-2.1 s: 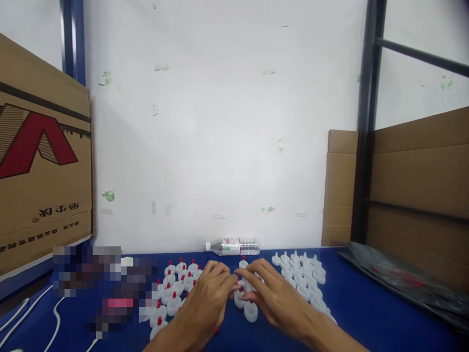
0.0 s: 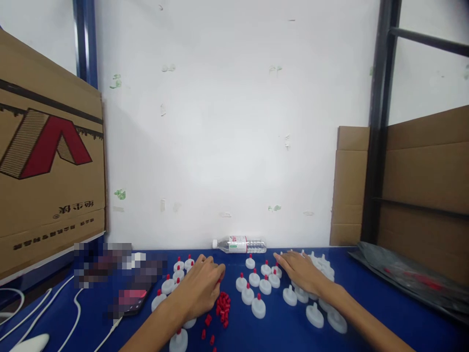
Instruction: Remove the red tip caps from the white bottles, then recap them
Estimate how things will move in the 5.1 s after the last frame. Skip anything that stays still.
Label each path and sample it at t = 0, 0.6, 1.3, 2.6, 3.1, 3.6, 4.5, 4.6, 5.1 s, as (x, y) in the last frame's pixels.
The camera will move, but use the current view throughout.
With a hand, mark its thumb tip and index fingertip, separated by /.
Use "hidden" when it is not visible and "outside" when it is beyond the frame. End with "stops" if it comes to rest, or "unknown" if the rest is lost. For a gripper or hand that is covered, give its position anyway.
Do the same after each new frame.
white plastic nozzle lid: hidden (260, 271) (253, 271) (252, 276) (239, 267) (234, 269) (236, 267) (235, 268) (230, 280)
small red tip cap: hidden (233, 262) (243, 270) hidden outside stops
left hand: (214, 282)/(219, 286) (228, 269)/(234, 269) (240, 271)/(246, 275) (243, 274)/(245, 292) (234, 268)/(234, 271) (230, 266)/(234, 268) (231, 268)/(237, 269) (229, 269)/(237, 271) (223, 273)/(231, 280)
right hand: (277, 255)/(280, 269) (261, 277)/(253, 267) (260, 280)/(255, 282) (259, 284)/(253, 292) (262, 272)/(260, 270) (262, 274)/(258, 272) (262, 272)/(259, 272) (264, 271)/(259, 272) (267, 270)/(261, 278)

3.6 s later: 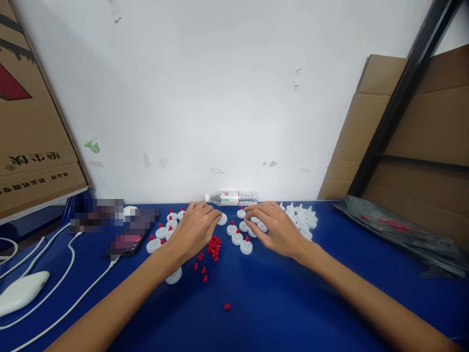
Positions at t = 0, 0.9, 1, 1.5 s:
white plastic nozzle lid: (222, 219) (224, 217) (223, 218) (218, 228)
left hand: (218, 217)/(223, 218) (219, 218)/(225, 219) (217, 219)/(225, 220) (211, 223)/(220, 228)

